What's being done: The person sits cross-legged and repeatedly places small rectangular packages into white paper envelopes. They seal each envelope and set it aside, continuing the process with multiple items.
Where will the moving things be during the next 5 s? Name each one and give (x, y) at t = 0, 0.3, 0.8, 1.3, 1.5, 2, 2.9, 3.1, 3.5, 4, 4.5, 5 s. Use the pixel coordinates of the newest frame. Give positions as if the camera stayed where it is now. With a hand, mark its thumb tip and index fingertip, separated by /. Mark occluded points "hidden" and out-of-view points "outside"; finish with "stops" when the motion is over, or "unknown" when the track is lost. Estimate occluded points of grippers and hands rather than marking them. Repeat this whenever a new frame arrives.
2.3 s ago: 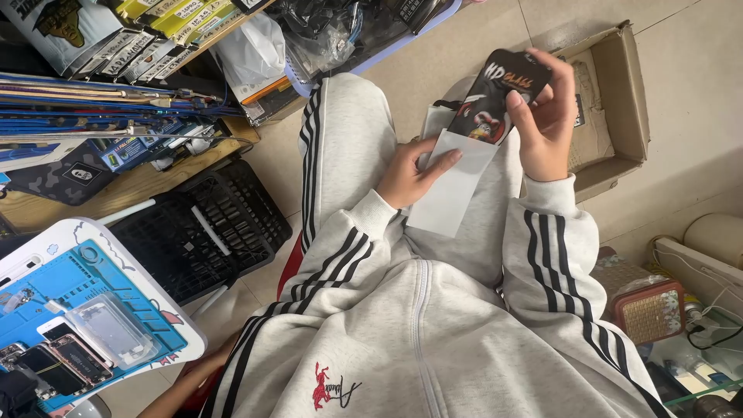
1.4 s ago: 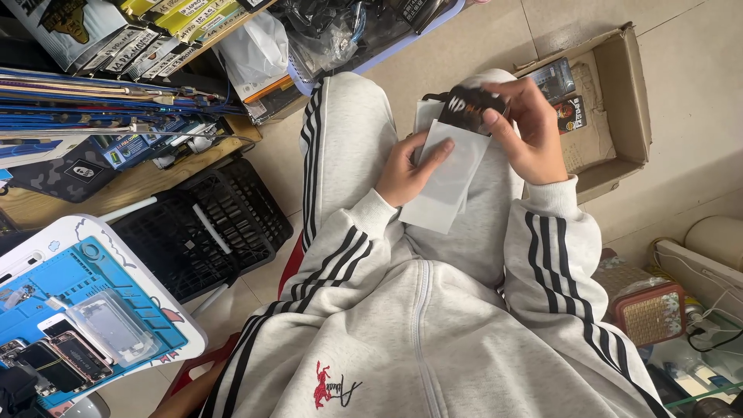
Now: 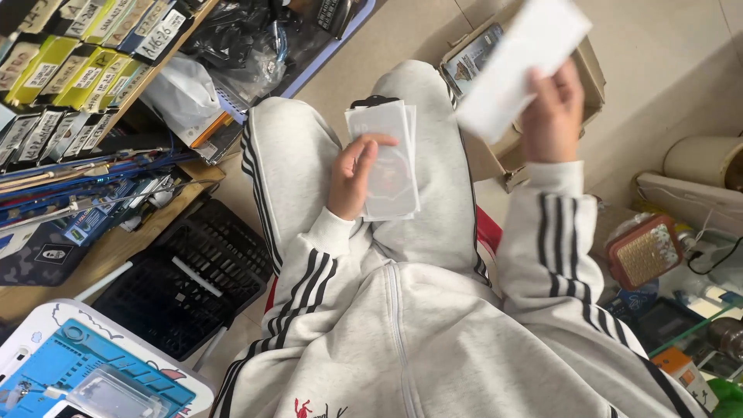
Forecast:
white paper sleeve: (522, 67) (539, 132) (513, 94) stops
stack of sleeved screen protectors: (384, 159) (391, 161) (394, 161) (376, 171) (344, 186) (345, 251) (338, 248) (341, 223) (340, 254) (347, 240) (343, 239) (357, 280)
white paper sleeve: hidden hidden hidden (391, 170) (377, 185) (381, 227) (369, 254) (372, 243) (371, 260) (378, 254) (376, 251) (354, 237)
black HD Glass screen protector: hidden hidden hidden hidden hidden hidden hidden hidden hidden (395, 197) (413, 174) (395, 170)
left hand: (371, 141)/(393, 143) (384, 144)/(402, 147) (389, 143)/(407, 142) (383, 160)/(376, 134) (376, 182)/(352, 145) (356, 235)/(337, 201) (378, 271)/(369, 237) (379, 256)/(346, 202) (381, 274)/(371, 250) (386, 267)/(378, 236) (378, 265)/(376, 238) (346, 237)/(330, 250)
right hand: (532, 69)/(541, 44) (542, 135)/(543, 137) (525, 120)/(525, 123) (468, 77)/(458, 71) (383, 148)/(383, 126) (388, 195)/(390, 178) (381, 208)/(392, 208) (387, 210)/(388, 213) (382, 217)/(387, 211) (403, 195)/(405, 189) (437, 164)/(425, 145) (426, 146)/(428, 156)

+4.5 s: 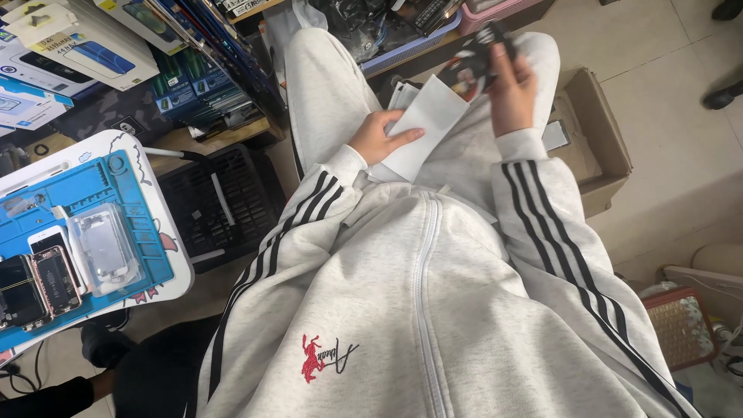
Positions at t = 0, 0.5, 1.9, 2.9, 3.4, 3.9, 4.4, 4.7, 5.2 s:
stack of sleeved screen protectors: (401, 102) (392, 166) (395, 167) (391, 145) (394, 162) (390, 165) stops
white paper sleeve: (423, 128) (408, 113) (406, 124) (385, 108) (401, 121) (398, 123) (402, 128) stops
black HD Glass screen protector: (474, 65) (457, 73) (429, 79) (385, 56) (421, 72) (423, 75) (426, 79) (433, 84) (434, 81)
left hand: (423, 132)/(424, 124) (403, 104)/(381, 126) (406, 105)/(406, 122) (373, 79)/(384, 86) (400, 98)/(410, 93) (398, 101)/(392, 120) (403, 105)/(409, 117) (407, 107)/(416, 113) (409, 108)/(415, 119)
right hand: (498, 49)/(490, 40) (489, 49)/(487, 65) (445, 79)/(439, 45) (385, 171)/(392, 173) (444, 79)/(463, 35) (430, 91)/(415, 66) (425, 94)/(407, 73) (451, 68)/(442, 36) (446, 74)/(425, 62)

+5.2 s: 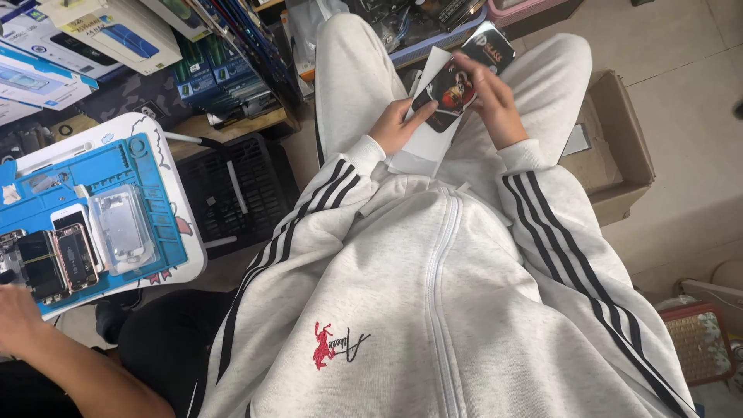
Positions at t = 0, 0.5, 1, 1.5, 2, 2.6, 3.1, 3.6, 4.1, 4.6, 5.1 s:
white paper sleeve: (427, 125) (423, 122) (424, 120) (423, 123) (424, 125) (427, 124) (430, 121) (430, 126) (432, 129) (432, 124) (444, 127)
black HD Glass screen protector: (462, 78) (453, 69) (451, 65) (452, 68) (456, 72) (457, 73) (462, 74) (466, 76) (471, 75) (465, 64) (481, 71)
left hand: (434, 104)/(438, 116) (426, 96)/(434, 100) (424, 94)/(433, 96) (425, 96)/(435, 99) (427, 98)/(426, 115) (428, 96)/(439, 100) (433, 101)/(439, 110) (436, 110)/(443, 110) (439, 113)/(446, 113) (438, 102)/(435, 119) (448, 111)/(449, 116)
right hand: (476, 70)/(454, 58) (447, 96)/(433, 69) (453, 92)/(447, 59) (468, 72)/(478, 31) (474, 70)/(496, 22) (473, 70)/(491, 27) (474, 71)/(479, 31) (470, 68)/(479, 27) (483, 64)/(477, 36) (449, 88)/(425, 93) (503, 57)/(496, 25)

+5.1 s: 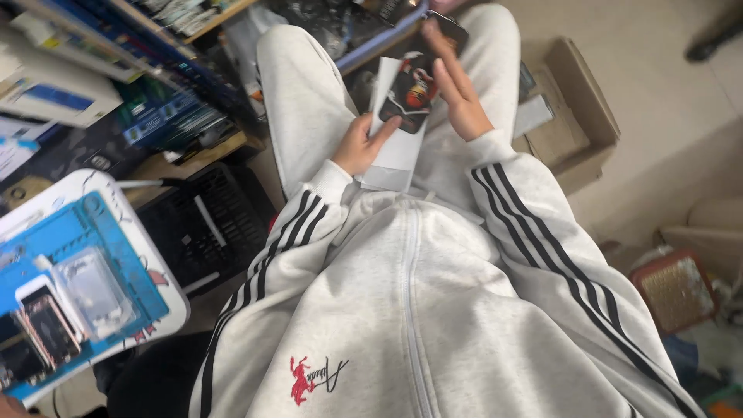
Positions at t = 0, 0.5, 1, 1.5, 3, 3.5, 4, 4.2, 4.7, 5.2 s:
stack of sleeved screen protectors: (385, 178) (421, 147) (400, 112) (413, 108) (402, 107) (404, 120) (396, 117) (403, 119) (400, 116) (405, 122)
white paper sleeve: (397, 136) (433, 106) (406, 81) (421, 82) (415, 78) (409, 87) (397, 82) (409, 84) (406, 83) (411, 92)
black HD Glass screen protector: (420, 77) (463, 41) (429, 25) (444, 23) (440, 23) (430, 33) (411, 19) (425, 21) (428, 30) (432, 27)
left hand: (397, 121)/(400, 124) (433, 95)/(430, 110) (404, 69)/(402, 81) (420, 68)/(419, 82) (417, 63)/(410, 86) (410, 73)/(409, 93) (395, 71)/(395, 85) (406, 75)/(394, 94) (407, 68)/(404, 89) (406, 77)/(413, 86)
right hand: (437, 63)/(425, 30) (518, 12)/outside (432, 27)/(410, 35) (431, 40)/(416, 26) (456, 13)/outside (435, 61)/(423, 49) (418, 55)/(401, 44) (440, 34)/(428, 16) (431, 57)/(419, 50) (409, 66)/(393, 53)

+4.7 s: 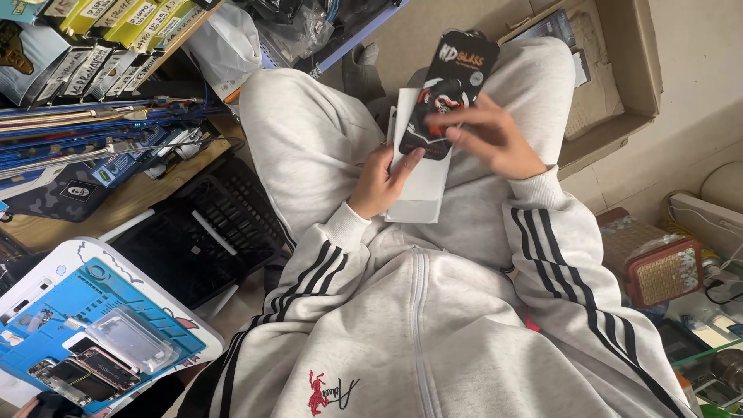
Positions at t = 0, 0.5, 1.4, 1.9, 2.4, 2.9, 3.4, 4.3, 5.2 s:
stack of sleeved screen protectors: (413, 210) (419, 208) (414, 212) (406, 194) (404, 162) (400, 154) (403, 128) (398, 131) (414, 157)
white paper sleeve: (420, 165) (425, 167) (425, 169) (417, 174) (424, 165) (422, 162) (425, 167) (427, 158) (578, 127)
black HD Glass screen protector: (448, 95) (454, 93) (458, 101) (441, 111) (512, 60) (502, 60) (471, 85) hidden hidden
left hand: (421, 150)/(416, 166) (419, 151)/(427, 154) (441, 159)/(428, 170) (409, 138)/(404, 165) (424, 152)/(427, 152) (418, 150)/(398, 171) (422, 151)/(418, 166) (417, 147)/(421, 155) (402, 133)/(422, 143)
right hand: (451, 134)/(436, 124) (424, 160)/(405, 145) (450, 112)/(449, 115) (439, 127)/(443, 138) (507, 80)/(504, 54) (482, 84)/(479, 81) (473, 89)/(516, 34) (439, 125)/(442, 98) (591, 131)/(591, 130)

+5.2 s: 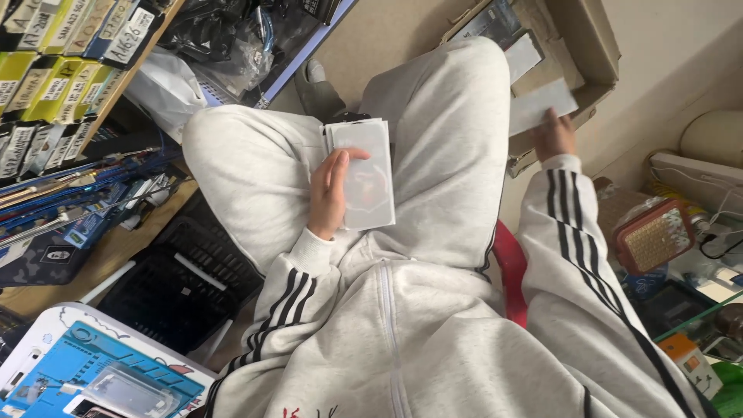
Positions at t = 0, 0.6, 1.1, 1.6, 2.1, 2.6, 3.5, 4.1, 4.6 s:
stack of sleeved screen protectors: (360, 173) (373, 174) (352, 196) (295, 206) (338, 156) (325, 170) (337, 167) (350, 232) (351, 240)
white paper sleeve: hidden hidden (365, 198) (353, 204) (377, 186) (359, 194) (368, 192) (352, 169) (354, 190)
black HD Glass screen protector: hidden hidden hidden hidden hidden hidden (402, 113) (433, 93) (379, 123)
left hand: (342, 152)/(367, 157) (360, 156)/(369, 140) (339, 187)/(316, 148) (315, 208)/(286, 171) (371, 179)/(366, 164) (347, 194)/(348, 189) (356, 190)/(358, 183) (338, 169)/(348, 162) (336, 173)/(344, 183)
right hand: (551, 107)/(552, 106) (515, 120)/(513, 120) (528, 21)/(504, 17) (367, 148)/(376, 138) (389, 111)/(386, 105) (381, 120)/(389, 124) (422, 84)/(418, 95) (473, 53)/(468, 59) (403, 90)/(411, 41)

